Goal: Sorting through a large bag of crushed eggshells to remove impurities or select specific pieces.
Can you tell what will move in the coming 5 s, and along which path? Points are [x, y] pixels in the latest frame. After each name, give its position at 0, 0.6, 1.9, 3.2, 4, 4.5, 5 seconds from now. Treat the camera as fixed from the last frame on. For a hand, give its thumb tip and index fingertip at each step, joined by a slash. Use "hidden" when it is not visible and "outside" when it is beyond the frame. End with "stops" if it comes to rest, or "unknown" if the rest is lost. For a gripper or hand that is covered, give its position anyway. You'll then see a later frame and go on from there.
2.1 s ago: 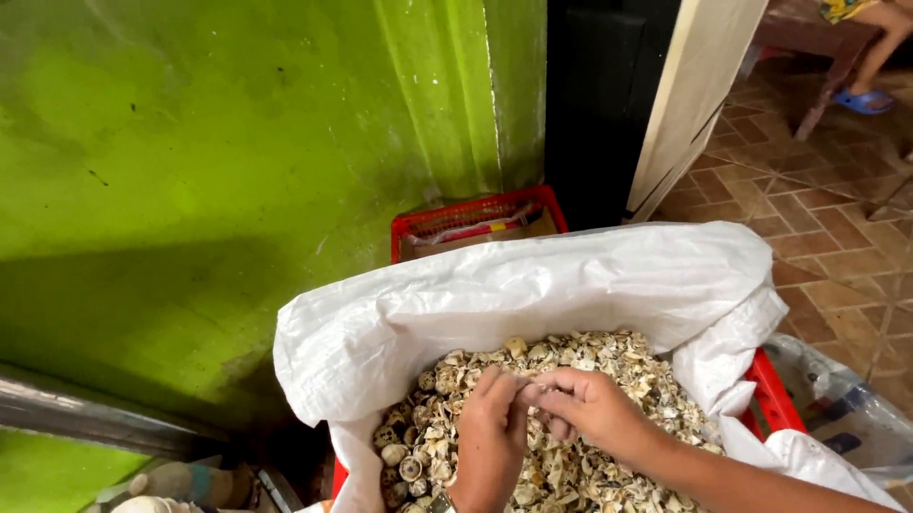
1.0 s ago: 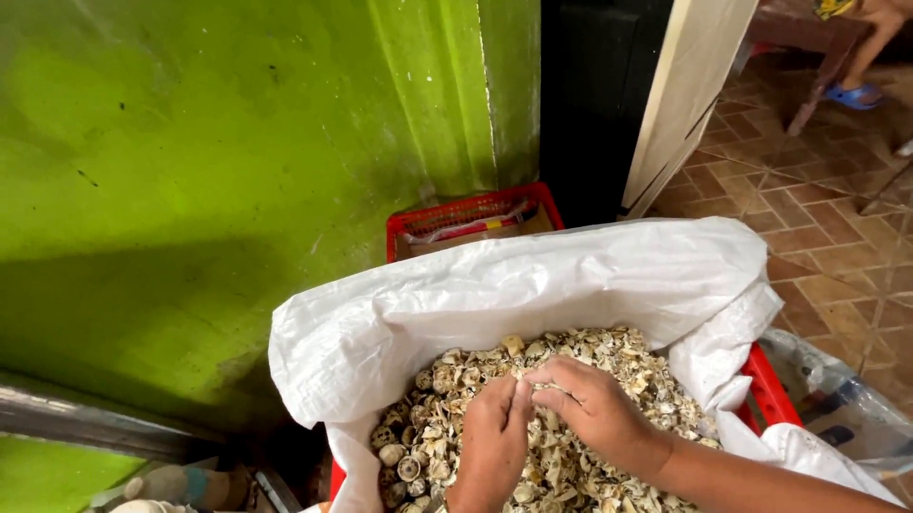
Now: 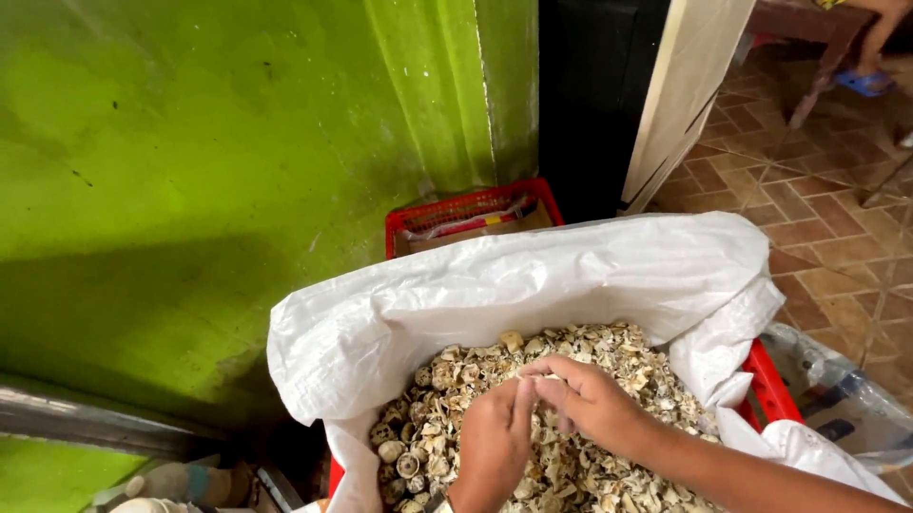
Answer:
handful of crushed eggshells: hidden hidden hidden hidden [552, 442] [544, 399] [527, 405]
left hand: [534, 381]/[546, 416] [526, 377]/[528, 414] [523, 380]/[533, 390] [497, 367]/[501, 397] [499, 383]/[514, 380] [519, 377]/[522, 386] [526, 411]/[519, 397]
right hand: [536, 391]/[524, 390] [540, 384]/[531, 394] [544, 384]/[538, 394] [551, 480]/[517, 436] [559, 426]/[567, 444] [550, 399]/[529, 386] [533, 424]/[524, 415]

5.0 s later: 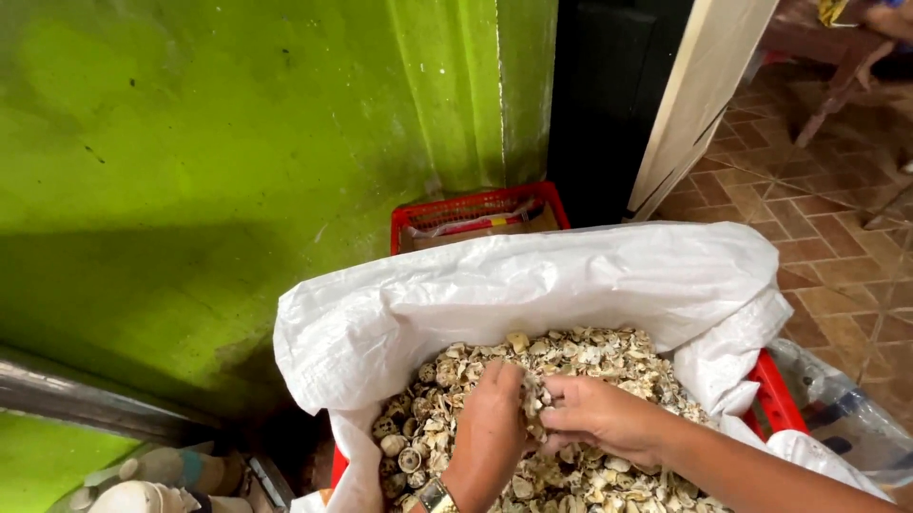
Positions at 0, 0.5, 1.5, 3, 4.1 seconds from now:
handful of crushed eggshells: [534, 403] [557, 402] hidden hidden hidden
left hand: [531, 410]/[525, 395] [568, 413]/[549, 393] [512, 403]/[520, 395] [542, 405]/[537, 393] [544, 425]/[541, 414]
right hand: [540, 422]/[530, 413] [540, 410]/[520, 406] [558, 435]/[536, 445] [550, 396]/[540, 406] [549, 391]/[555, 406]

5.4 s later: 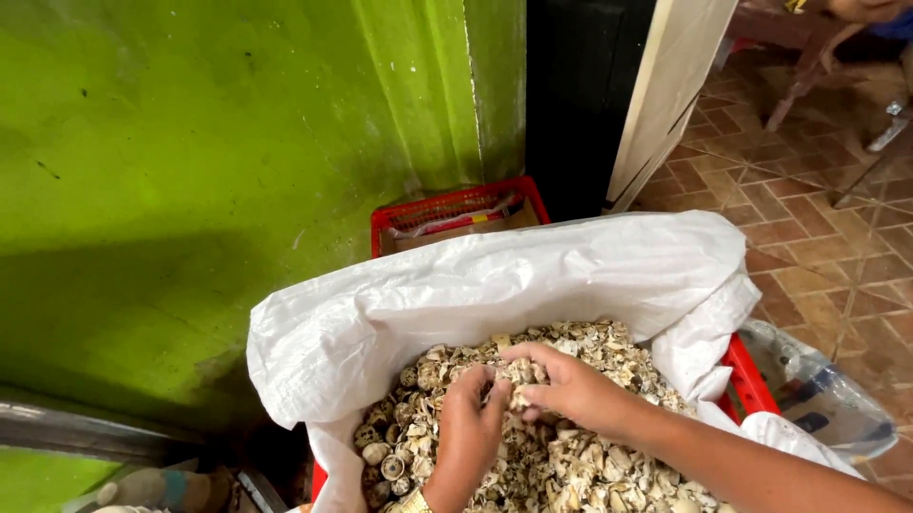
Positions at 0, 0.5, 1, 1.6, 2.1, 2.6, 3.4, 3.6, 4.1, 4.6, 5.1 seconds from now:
handful of crushed eggshells: [519, 380] [507, 392] [516, 394] [509, 399] [511, 391] [517, 389] [516, 401] [508, 399] [513, 401] [505, 386] [500, 386]
left hand: [505, 384]/[511, 394] [504, 386]/[510, 382] [510, 385]/[519, 394] [503, 391]/[519, 381] [511, 400]/[523, 410] [512, 399]/[531, 396] [512, 389]/[525, 400] [511, 382]/[522, 376] [511, 376]/[532, 390] [497, 375]/[505, 381] [498, 385]/[501, 379]
right hand: [520, 397]/[499, 365] [505, 411]/[494, 379] [513, 395]/[516, 397] [513, 402]/[504, 393] [514, 391]/[525, 408] [518, 395]/[515, 394] [515, 385]/[526, 396] [510, 393]/[483, 366] [512, 389]/[509, 396] [519, 388]/[507, 382] [534, 487]/[517, 489]

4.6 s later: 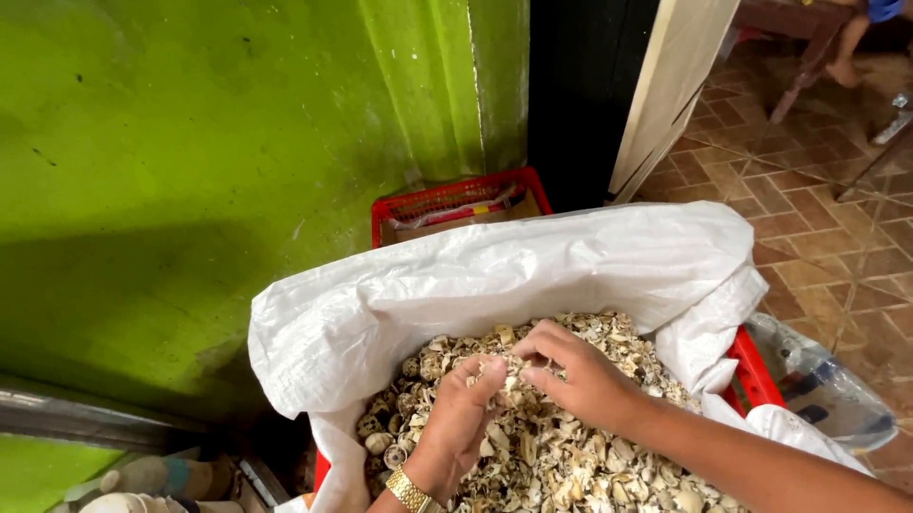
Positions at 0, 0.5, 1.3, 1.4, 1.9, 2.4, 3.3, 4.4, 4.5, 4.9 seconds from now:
left hand: [503, 365]/[511, 371] [504, 375]/[507, 369] [523, 389]/[525, 364] [512, 395]/[523, 370] [510, 357]/[504, 396] [511, 385]/[521, 370] [519, 381]/[533, 377] [511, 382]/[506, 343] [503, 372]/[516, 355] [499, 357]/[502, 383]
right hand: [526, 378]/[513, 372] [539, 477]/[522, 478] [531, 393]/[521, 346] [535, 392]/[520, 357] [533, 373]/[564, 390] [541, 375]/[525, 368] [533, 361]/[516, 367] outside/[514, 479] [547, 511]/[516, 498] [548, 475]/[534, 458]

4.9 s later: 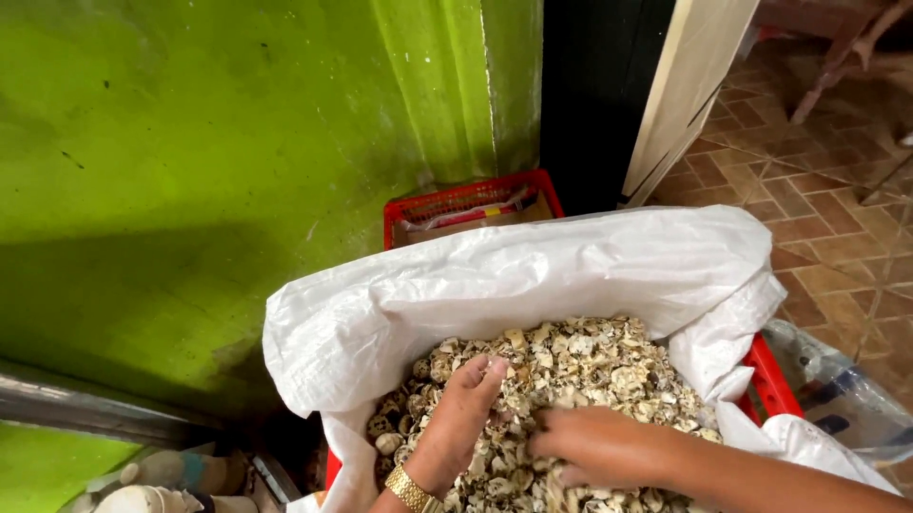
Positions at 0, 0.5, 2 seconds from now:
handful of crushed eggshells: [519, 416] [532, 391] [507, 372]
left hand: [508, 360]/[510, 386] [519, 370]/[536, 400] [490, 382]/[497, 336]
right hand: [556, 479]/[542, 462] [532, 391]/[534, 391] [506, 486]/[502, 449]

